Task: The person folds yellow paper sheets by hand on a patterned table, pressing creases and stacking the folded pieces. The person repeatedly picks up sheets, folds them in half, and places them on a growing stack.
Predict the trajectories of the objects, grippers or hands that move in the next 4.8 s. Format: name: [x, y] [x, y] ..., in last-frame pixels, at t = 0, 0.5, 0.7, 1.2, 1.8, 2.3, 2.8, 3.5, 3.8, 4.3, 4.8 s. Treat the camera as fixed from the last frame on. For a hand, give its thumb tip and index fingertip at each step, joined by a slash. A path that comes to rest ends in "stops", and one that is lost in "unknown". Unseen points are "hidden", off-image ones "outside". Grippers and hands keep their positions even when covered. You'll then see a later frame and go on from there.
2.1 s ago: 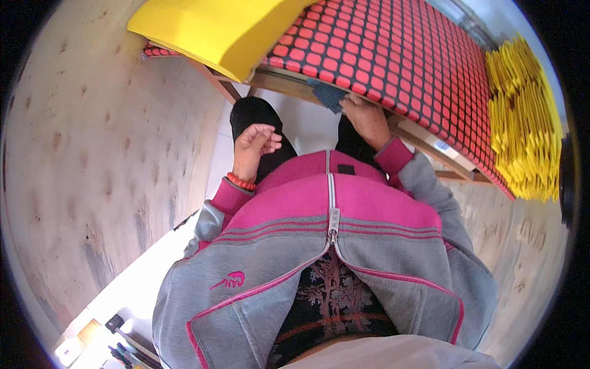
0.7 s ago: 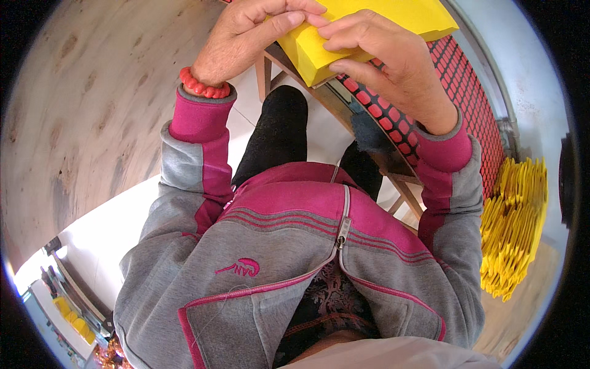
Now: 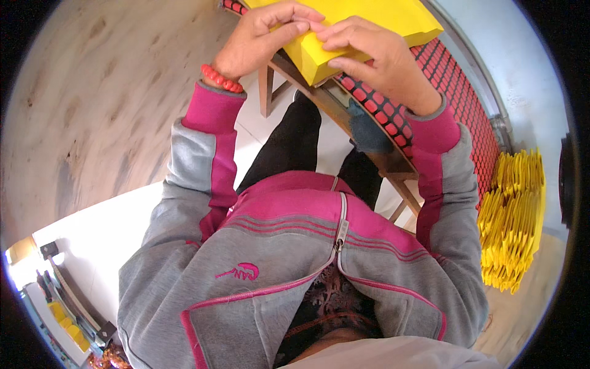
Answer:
yellow paper sheets: [336, 13] [331, 3] [334, 1] [330, 9] [327, 18] [326, 21] [320, 29] [320, 28] [285, 33] [277, 23] [326, 30]
left hand: [303, 23]/[318, 21] [301, 27]/[313, 23] [298, 28]/[310, 23] [301, 24]/[315, 20] [293, 26]/[309, 18] [301, 40]/[311, 34] [301, 30]/[302, 25] [300, 35]/[305, 29] [285, 12]/[284, 6] [273, 9]/[280, 2] [290, 28]/[306, 26]
right hand: [335, 61]/[328, 43] [332, 65]/[326, 48] [330, 65]/[330, 51] [333, 60]/[326, 44] [338, 53]/[336, 45] [339, 50]/[340, 45] [341, 57]/[345, 48] [348, 40]/[349, 34] [408, 125]/[409, 111] [367, 154]/[369, 145] [357, 169]/[364, 160]

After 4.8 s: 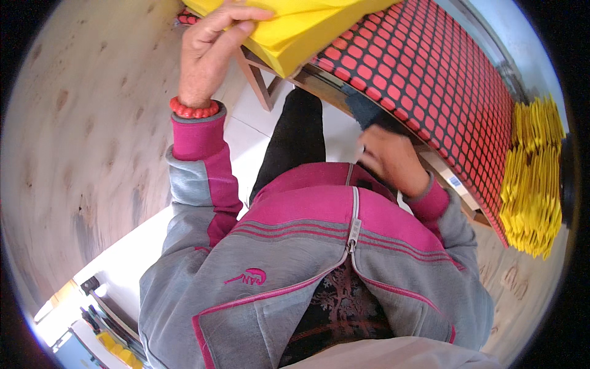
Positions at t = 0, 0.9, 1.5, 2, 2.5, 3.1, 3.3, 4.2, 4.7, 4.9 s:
yellow paper sheets: [290, 11] [277, 4] [272, 9] [274, 12] [273, 12] [275, 12] [272, 13] [276, 12] [276, 11] [271, 8]
left hand: [236, 26]/[253, 18] [240, 40]/[261, 23] [248, 21]/[247, 16] [246, 32]/[253, 25] [242, 23]/[240, 15] [246, 25]/[243, 18] [239, 24]/[239, 17] [251, 38]/[256, 19] [257, 37]/[261, 22] [256, 39]/[258, 25]
right hand: [359, 152]/[364, 142] [297, 33]/[294, 23] [296, 31]/[296, 21] [297, 31]/[299, 22] [293, 34]/[294, 21] [297, 36]/[302, 20] stops

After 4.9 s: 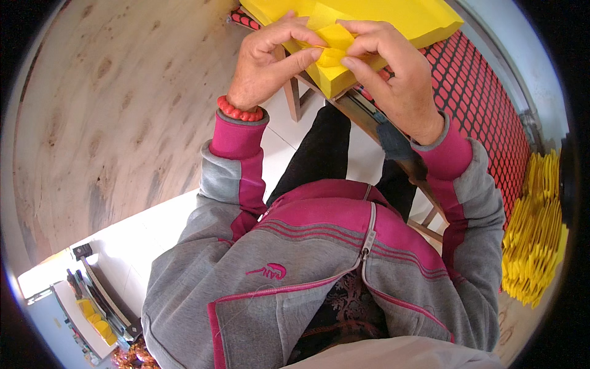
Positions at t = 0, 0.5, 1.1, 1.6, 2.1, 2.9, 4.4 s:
yellow paper sheets: [332, 30] [333, 34] [332, 36] [334, 35] [334, 37] [311, 43] [338, 24]
left hand: [310, 56]/[315, 43] [306, 41]/[306, 31] [294, 54]/[313, 44] [300, 51]/[310, 46] [302, 47]/[305, 43] [283, 17]/[281, 10] [297, 28]/[312, 24]
right hand: [352, 60]/[357, 50] [347, 65]/[354, 56] [350, 61]/[356, 54] [352, 58]/[356, 54] [358, 48]/[362, 42] [398, 180]/[402, 169] [356, 60]/[353, 47]

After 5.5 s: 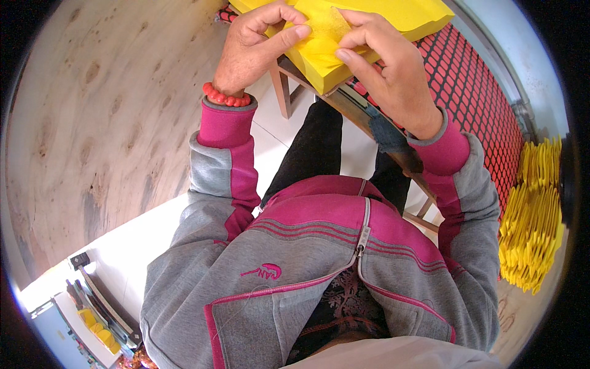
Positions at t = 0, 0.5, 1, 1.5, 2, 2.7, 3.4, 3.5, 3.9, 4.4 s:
yellow paper sheets: [324, 24] [324, 27] [323, 28] [324, 26] [326, 22] [323, 23] [322, 25] [323, 24] [322, 23] [305, 48]
left hand: [294, 31]/[295, 28] [288, 29]/[294, 27] [283, 38]/[296, 27] [292, 39]/[295, 35] [291, 33]/[297, 33] [292, 31]/[296, 30] [286, 28]/[292, 25] [285, 28]/[291, 24] [306, 44]/[306, 37] [287, 9]/[282, 7]
right hand: [345, 56]/[350, 46] [345, 50]/[349, 42] [344, 50]/[350, 42] [343, 51]/[351, 44] [347, 54]/[357, 35] [341, 53]/[349, 42] [343, 48]/[352, 39] [344, 48]/[353, 40] [342, 46]/[351, 36] [370, 166]/[370, 154]

